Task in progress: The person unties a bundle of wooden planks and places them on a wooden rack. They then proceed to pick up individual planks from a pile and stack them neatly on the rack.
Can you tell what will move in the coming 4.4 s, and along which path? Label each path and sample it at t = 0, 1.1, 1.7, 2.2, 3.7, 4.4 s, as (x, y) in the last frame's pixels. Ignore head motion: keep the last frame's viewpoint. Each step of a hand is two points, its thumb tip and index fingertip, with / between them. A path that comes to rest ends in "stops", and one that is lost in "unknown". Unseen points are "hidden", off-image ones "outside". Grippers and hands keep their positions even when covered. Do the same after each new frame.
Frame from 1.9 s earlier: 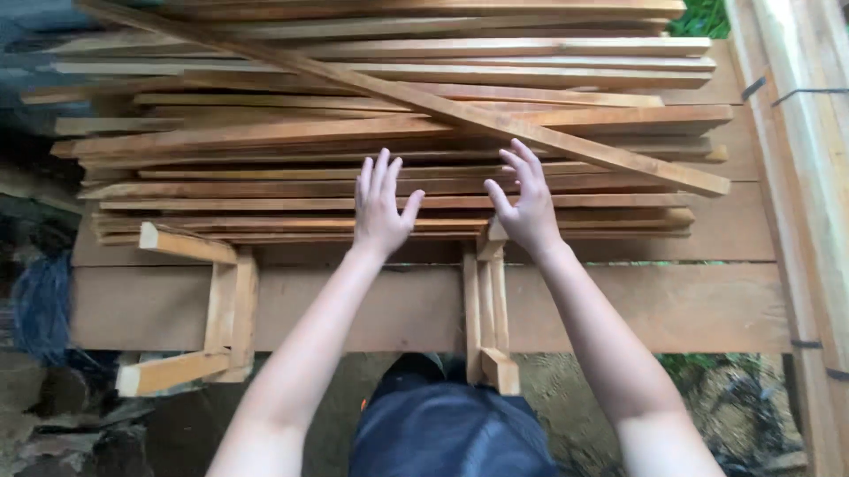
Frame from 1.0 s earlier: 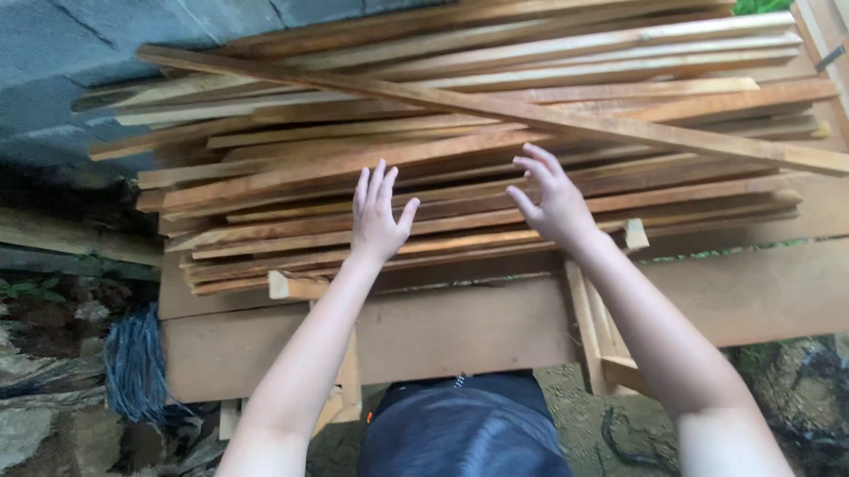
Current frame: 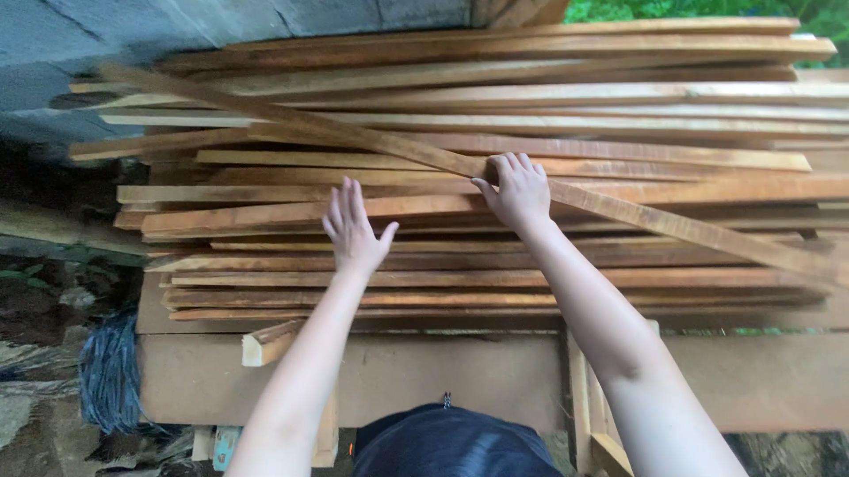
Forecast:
long light-brown wooden plank: (475, 168) (439, 312) stops
orange wooden plank with dark knot: (471, 203) (472, 219) (437, 344) (445, 338) (453, 402) (449, 405)
left hand: (396, 223)/(355, 179) (391, 241)/(385, 215) (346, 367)/(343, 338) (380, 352)/(377, 332) (393, 421)/(385, 400) (399, 418)/(408, 396)
right hand: (479, 185)/(490, 161) (503, 241)/(510, 215) (501, 377)/(505, 345) (477, 362)/(481, 339) (475, 426)/(482, 406) (478, 429)/(489, 409)

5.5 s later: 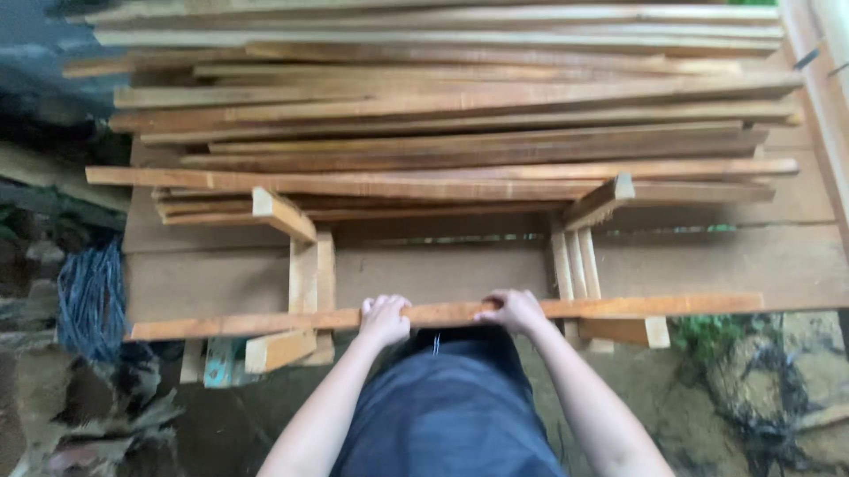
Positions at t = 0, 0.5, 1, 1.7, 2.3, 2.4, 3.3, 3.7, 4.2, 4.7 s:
long light-brown wooden plank: (432, 188) (432, 188) (432, 188) (432, 188) (432, 188) (432, 188) (432, 188) (436, 191) (422, 174) (437, 210)
left hand: (402, 320)/(409, 308) (402, 322)/(408, 308) (405, 326)/(406, 309) (408, 325)/(403, 309) (409, 327)/(402, 308) (409, 328)/(400, 309) (403, 288)/(398, 283) (358, 214)/(348, 178) (350, 182)/(349, 163) (346, 228)/(335, 200)
right hand: (476, 320)/(483, 304) (474, 322)/(486, 307) (475, 321)/(484, 308) (479, 320)/(486, 301) (462, 324)/(474, 306) (463, 325)/(476, 307) (468, 279)/(476, 269) (480, 205)/(483, 178) (499, 188)/(501, 168) (524, 220)/(529, 194)

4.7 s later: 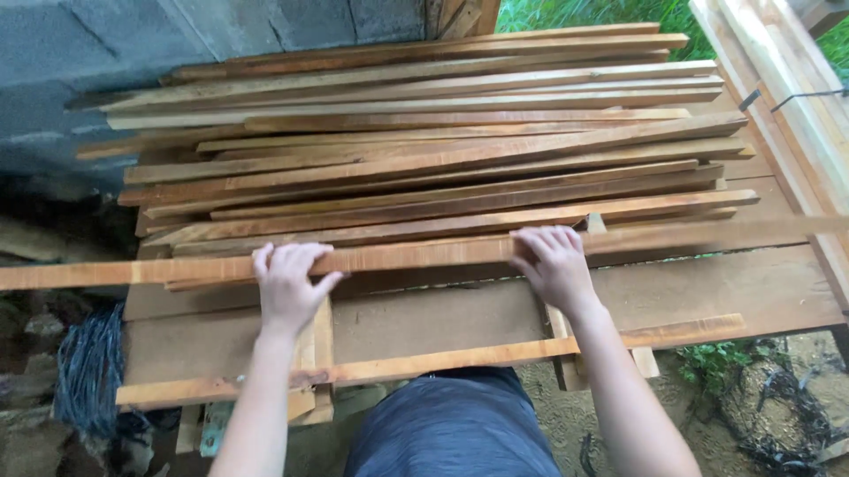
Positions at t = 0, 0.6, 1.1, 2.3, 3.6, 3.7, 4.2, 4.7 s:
long light-brown wooden plank: (427, 254) (428, 306) (440, 310) (451, 346) (454, 345) (454, 346) (463, 339) (462, 336)
left hand: (343, 274)/(332, 248) (367, 322)/(358, 303) (416, 352)/(386, 304) (420, 370)/(422, 337) (420, 370)/(419, 336) (419, 371)/(418, 335) (419, 369)/(410, 328) (422, 367)/(410, 328)
right hand: (510, 260)/(513, 235) (489, 312)/(488, 290) (442, 325)/(454, 299) (448, 365)/(461, 340) (450, 363)/(461, 340) (450, 362)/(461, 339) (455, 344)/(462, 325) (456, 343)/(465, 329)

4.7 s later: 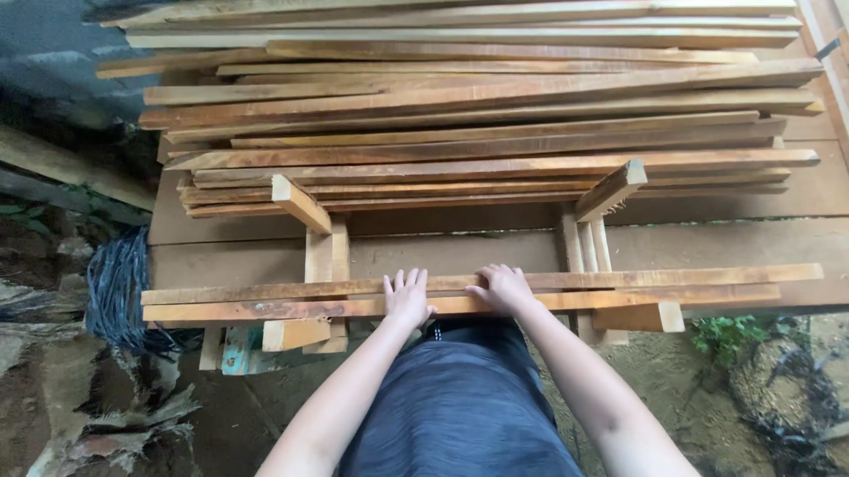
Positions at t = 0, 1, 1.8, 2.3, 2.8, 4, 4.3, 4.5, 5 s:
orange wooden plank with dark knot: (459, 305) (459, 305) (459, 305) (459, 305) (459, 305) (455, 299) (455, 290) (466, 255) (455, 235)
left hand: (433, 311)/(423, 272) (431, 310)/(421, 277) (429, 308)/(422, 275) (430, 307)/(423, 275) (430, 307)/(419, 270) (392, 310)/(407, 282) (397, 309)/(403, 287) (397, 272)/(402, 250) (410, 298)/(409, 273)
right hand: (468, 290)/(478, 278) (459, 291)/(469, 280) (457, 291)/(467, 277) (456, 290)/(466, 276) (459, 292)/(472, 281) (476, 312)/(473, 286) (480, 304)/(474, 284) (482, 272)/(478, 251) (485, 284)/(494, 270)

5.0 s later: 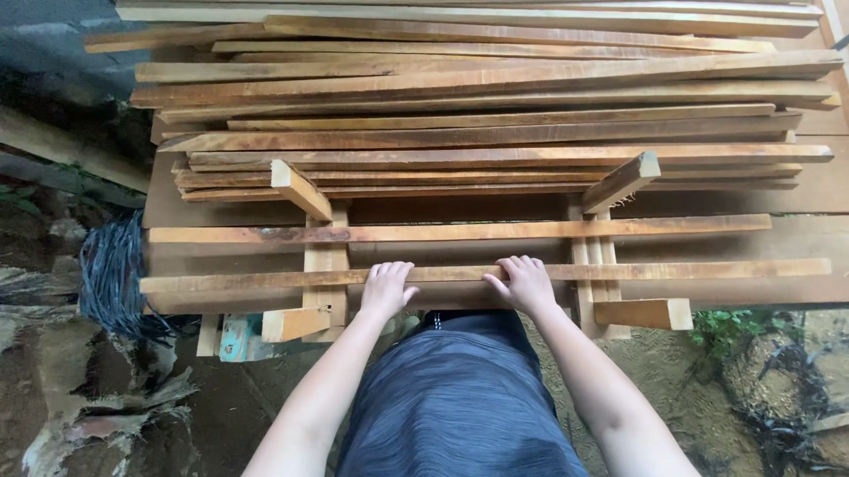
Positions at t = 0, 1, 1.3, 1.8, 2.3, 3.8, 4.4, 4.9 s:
long light-brown wooden plank: (478, 273) (475, 287) (475, 288) (469, 290) (468, 280) (471, 226) stops
orange wooden plank with dark knot: (459, 232) (459, 232) (459, 232) (459, 232) (459, 232) (462, 295) stops
left hand: (412, 291)/(412, 266) (412, 301)/(407, 283) (411, 301)/(406, 282) (408, 306)/(404, 285) (407, 294)/(406, 276) (417, 299)/(409, 292) stops
right hand: (489, 279)/(499, 264) (477, 294)/(490, 284) (476, 295)/(490, 281) (475, 296)/(489, 284) (483, 296)/(484, 274) (487, 302)/(504, 295) (482, 305)/(497, 285) (481, 282)/(492, 269)

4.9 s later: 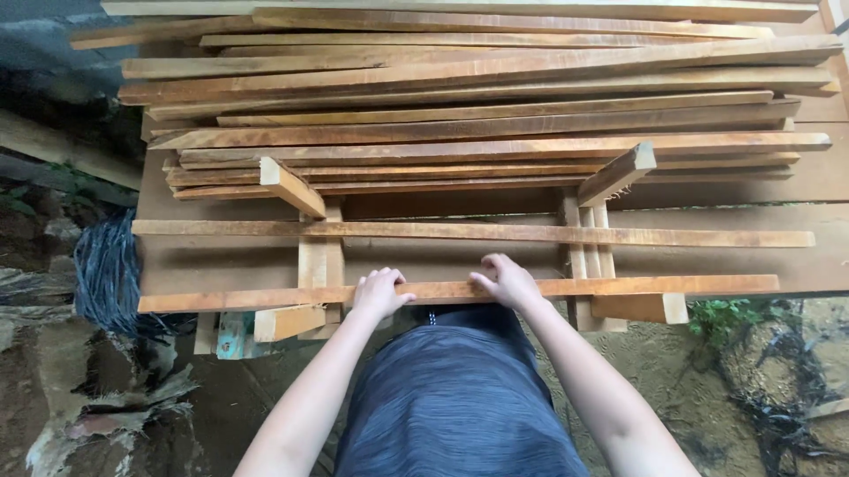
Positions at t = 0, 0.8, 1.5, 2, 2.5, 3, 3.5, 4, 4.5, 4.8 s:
grey-brown and orange plank with pale tip: (499, 148) (499, 148) (454, 125) (446, 216) (471, 255) (475, 268) (475, 269) (473, 263) (475, 270) (468, 268)
left hand: (411, 298)/(402, 286) (409, 188)/(404, 172) (395, 141)/(390, 114) (373, 236)/(369, 208) (388, 266)/(382, 247) (407, 286)/(393, 263) (419, 290)/(406, 263) (418, 295)/(414, 258) stops
right hand: (473, 277)/(484, 263) (478, 211)/(480, 209) (494, 140)/(501, 111) (484, 222)/(492, 198) (470, 266)/(473, 246) (471, 277)/(478, 261) (474, 277)/(490, 267) (469, 277)/(479, 255) (472, 278)/(483, 266) (464, 274)/(476, 264)

